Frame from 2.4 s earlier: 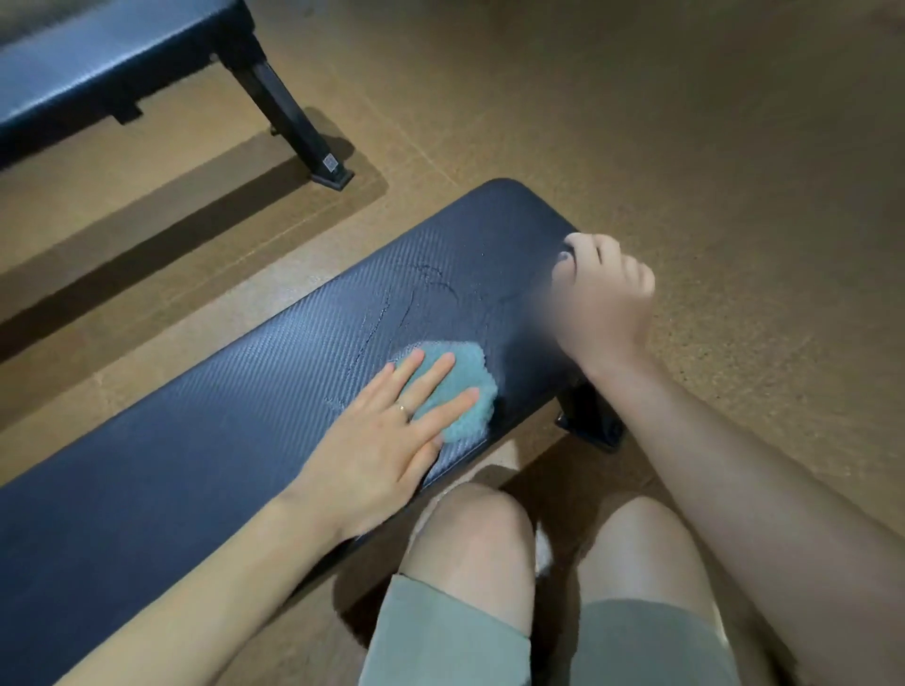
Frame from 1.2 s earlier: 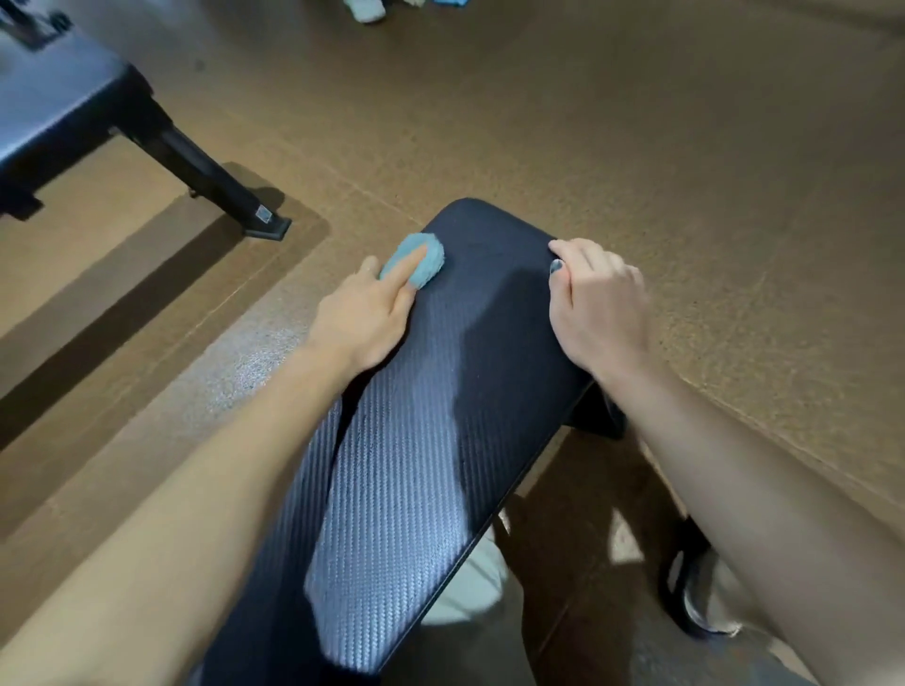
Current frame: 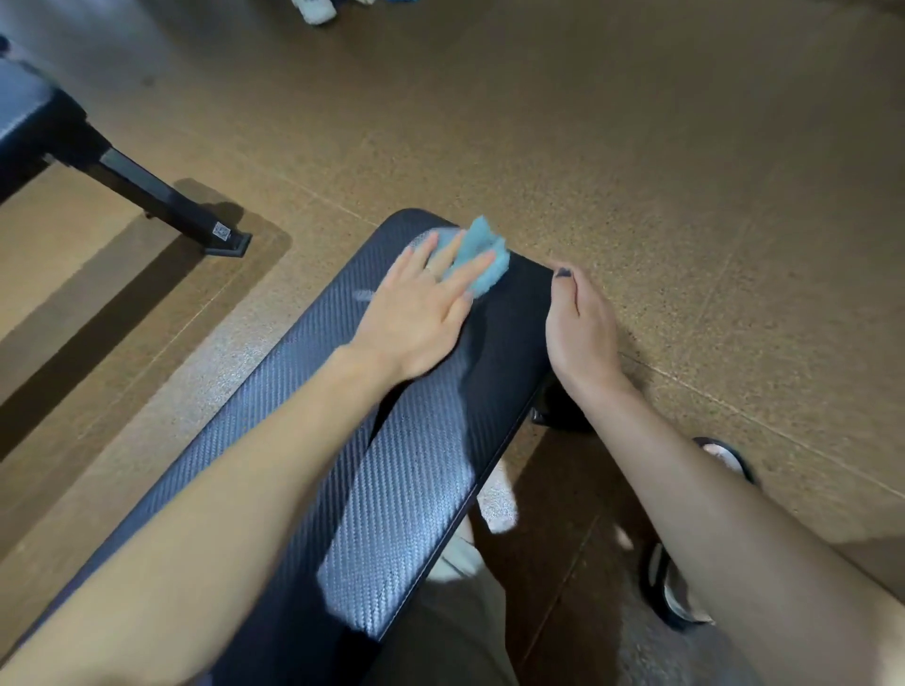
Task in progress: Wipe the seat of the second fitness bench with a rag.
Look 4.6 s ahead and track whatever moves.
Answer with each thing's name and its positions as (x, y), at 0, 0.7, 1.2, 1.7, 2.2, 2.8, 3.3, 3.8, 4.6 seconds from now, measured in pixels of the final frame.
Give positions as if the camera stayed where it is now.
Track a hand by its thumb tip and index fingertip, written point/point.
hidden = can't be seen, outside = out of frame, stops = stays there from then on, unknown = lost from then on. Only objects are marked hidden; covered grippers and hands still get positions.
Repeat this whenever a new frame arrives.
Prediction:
teal cleaning rag: (467, 257) (490, 336) (512, 315) (524, 309) (442, 309) (363, 320) (397, 236) (420, 299) (405, 314)
left hand: (461, 290)/(480, 253) (400, 335)/(404, 287) (342, 315)/(336, 283) (341, 316)/(335, 283) (258, 322)/(271, 344) (257, 319)/(277, 337) (252, 320)/(270, 337) (195, 396)/(219, 419) (188, 392)/(205, 425)
right hand: (565, 277)/(546, 262) (467, 365)/(466, 307) (487, 333)/(483, 293) (501, 330)/(503, 289) (422, 324)/(416, 282) (346, 347)/(330, 303) (409, 232)/(396, 214) (393, 330)/(404, 290) (397, 338)/(378, 303)

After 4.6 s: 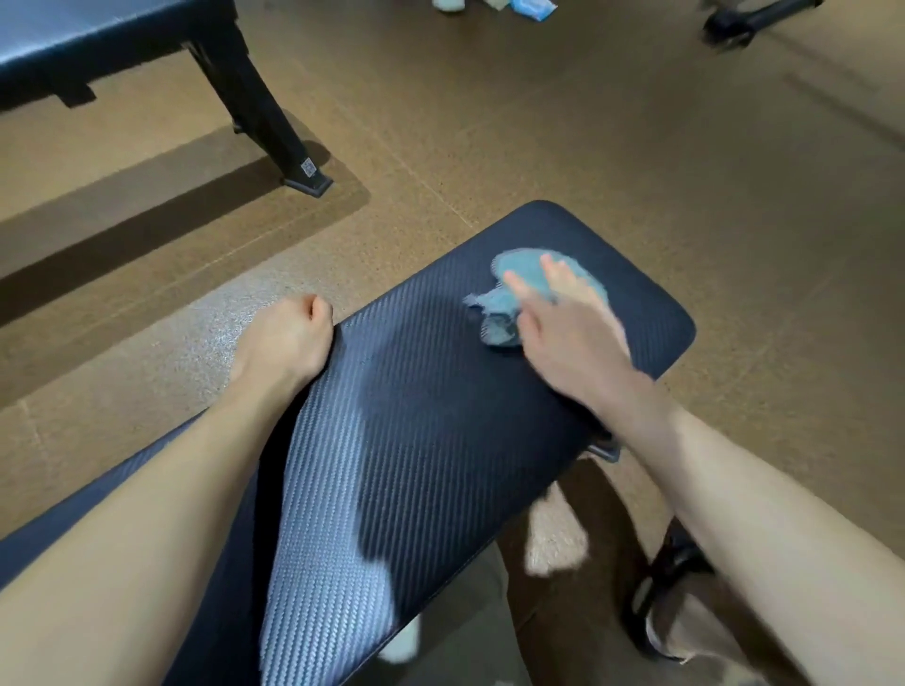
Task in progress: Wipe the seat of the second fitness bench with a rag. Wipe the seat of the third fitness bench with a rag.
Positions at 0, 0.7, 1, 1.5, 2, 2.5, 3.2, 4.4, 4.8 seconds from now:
teal cleaning rag: (537, 290) (626, 305) (601, 363) (646, 305) (505, 252) (774, 32) hidden outside outside
left hand: (315, 296)/(315, 332) (438, 315)/(378, 311) (441, 313)/(376, 303) (437, 315)/(376, 306) (440, 317)/(378, 306) outside unknown
right hand: (526, 309)/(512, 273) (612, 316)/(607, 278) (598, 381)/(588, 335) (636, 308)/(640, 283) (503, 263)/(481, 234) outside/(735, 19) unknown

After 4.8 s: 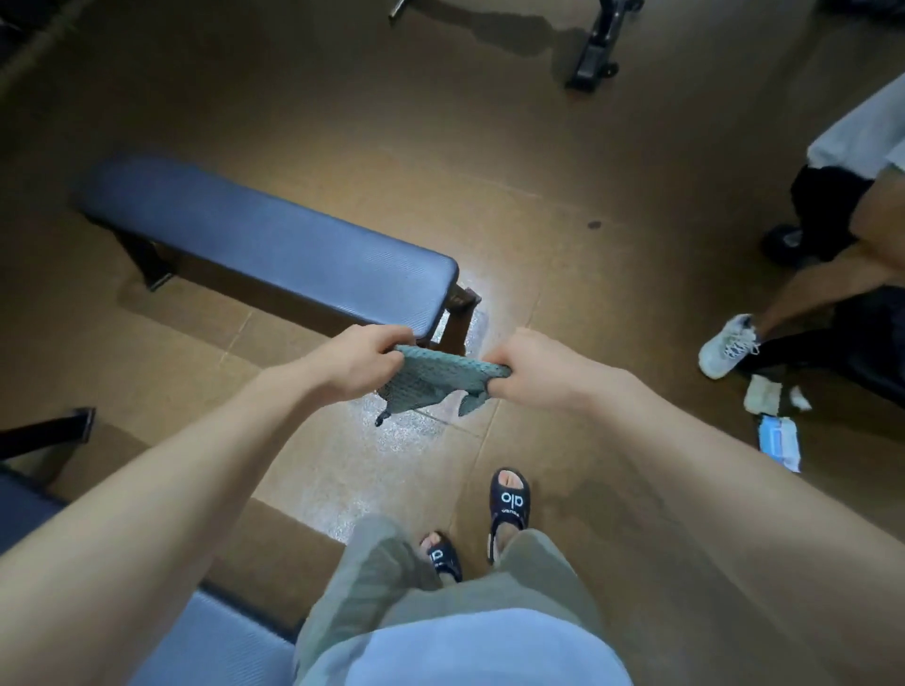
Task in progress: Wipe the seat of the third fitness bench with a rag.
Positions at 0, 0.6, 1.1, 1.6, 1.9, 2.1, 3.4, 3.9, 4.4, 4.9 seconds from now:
teal cleaning rag: (438, 379) (362, 280) (420, 275) (417, 302) (430, 273) (426, 294) (418, 266) (395, 257) (419, 259) (419, 280)
left hand: (391, 355)/(404, 365) (367, 302)/(374, 290) (361, 294)/(360, 272) (378, 291)/(375, 289) (376, 293)/(375, 289) (376, 292)/(375, 289) (365, 288)/(366, 285) (322, 269)/(322, 264) stops
right hand: (499, 384)/(509, 394) (358, 249)/(354, 271) (408, 295)/(413, 274) (397, 313)/(406, 292) (415, 281)/(423, 263) (413, 302)/(419, 282) (395, 265)/(411, 248) (375, 256)/(389, 240) (405, 253)/(416, 257) (406, 277)/(423, 265)

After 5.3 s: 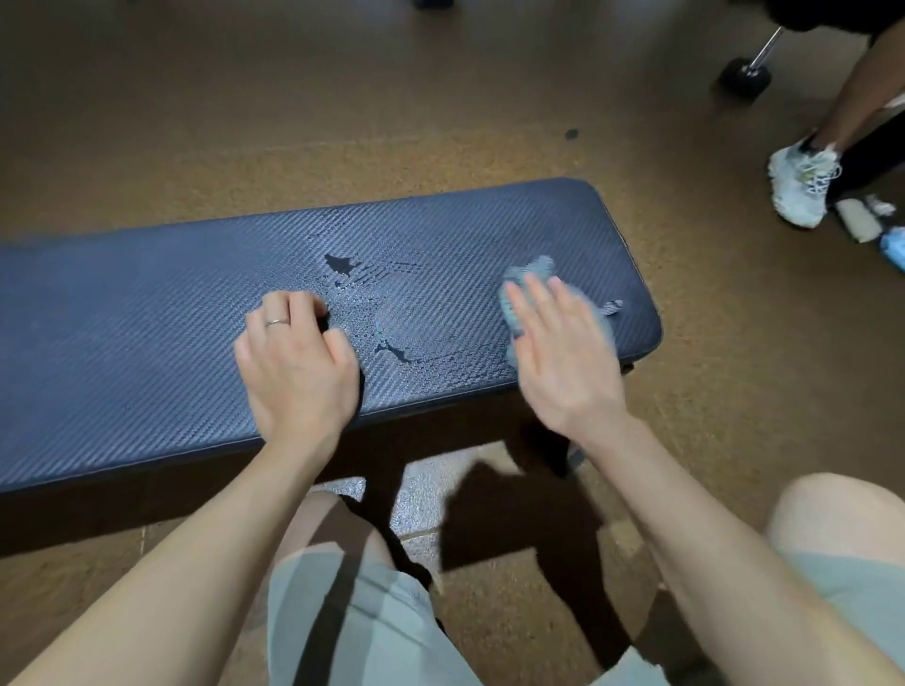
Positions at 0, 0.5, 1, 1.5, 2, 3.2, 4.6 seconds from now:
teal cleaning rag: (554, 314) (577, 309) (565, 277) (445, 212) (561, 268) (374, 349) (334, 230)
left hand: (321, 334)/(319, 321) (320, 335)/(318, 320) (314, 333)/(317, 318) (317, 334)/(318, 320) (312, 335)/(313, 323) (137, 347)/(150, 350) (149, 344)/(151, 352)
right hand: (521, 334)/(514, 287) (542, 334)/(536, 285) (533, 302)/(523, 259) (426, 231)/(407, 198) (528, 282)/(531, 244) (334, 388)/(335, 334) (304, 251)/(305, 212)

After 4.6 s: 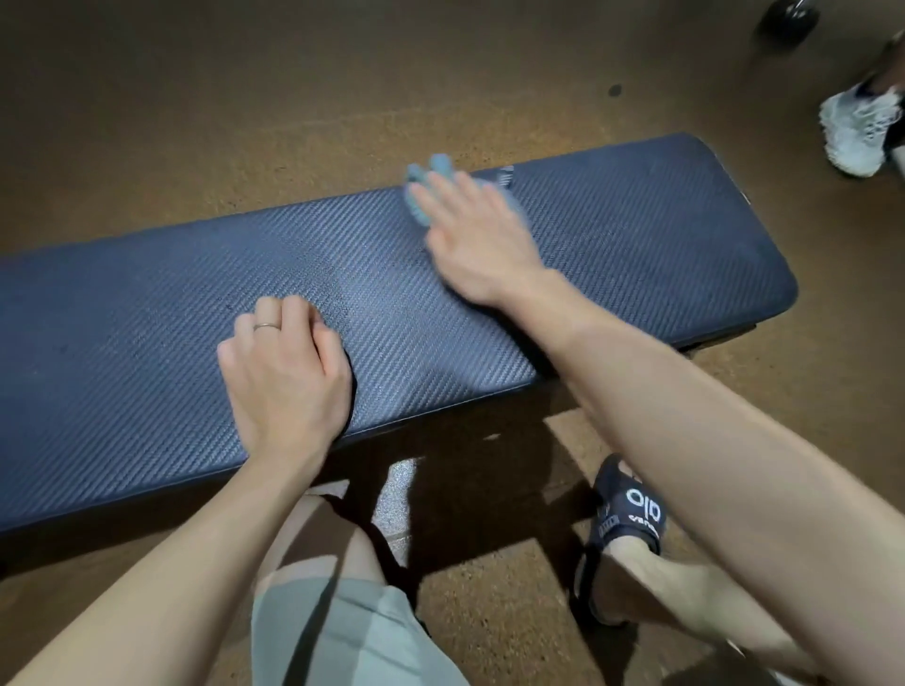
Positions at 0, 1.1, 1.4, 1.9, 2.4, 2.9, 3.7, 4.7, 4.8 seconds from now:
teal cleaning rag: (455, 201) (479, 295) (446, 284) (571, 262) (563, 296) (615, 190) (375, 216) (432, 355) (381, 374)
left hand: (309, 326)/(306, 335) (313, 324)/(305, 332) (315, 325)/(307, 334) (316, 327)/(307, 334) (317, 327)/(312, 334) (311, 323)/(311, 333) (137, 352)/(127, 360) (59, 406)/(71, 393) (59, 408)/(70, 395)
right hand: (437, 224)/(425, 184) (531, 266)/(551, 221) (392, 313)/(394, 257) (532, 280)/(536, 247) (514, 312)/(531, 268) (579, 193)/(588, 180) (329, 241)/(330, 197) (396, 382)/(430, 327) (321, 394)/(370, 337)

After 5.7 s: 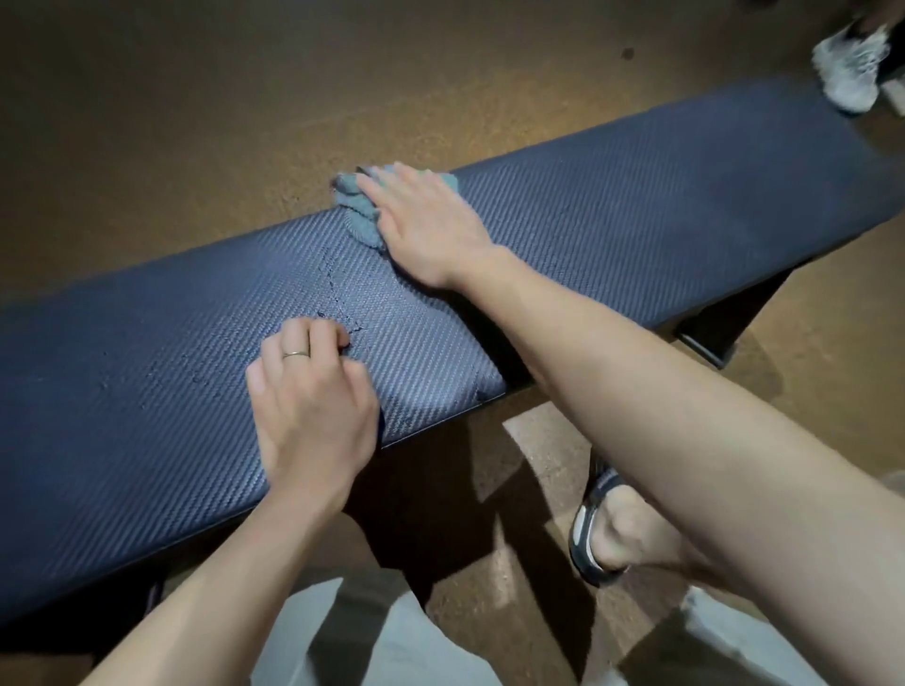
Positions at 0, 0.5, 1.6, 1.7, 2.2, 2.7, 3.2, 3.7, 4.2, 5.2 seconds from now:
teal cleaning rag: (389, 205) (479, 192) (587, 266) (453, 346) (405, 367) (423, 359) (330, 224) (192, 285) (183, 266) (258, 394)
left hand: (336, 361)/(334, 347) (337, 362)/(337, 346) (340, 362)/(339, 349) (339, 363)/(338, 350) (241, 396)/(236, 369) (206, 416)/(186, 377) (181, 430)/(154, 367) (183, 436)/(160, 369) (176, 434)/(155, 378) outside
right hand: (384, 216)/(368, 180) (455, 209)/(462, 172) (555, 284)/(569, 238) (421, 393)/(423, 332) (363, 414)/(371, 343) (382, 411)/(396, 348) (331, 249)/(313, 206) (186, 327)/(155, 285) (140, 303)/(147, 273) (231, 455)/(264, 381)

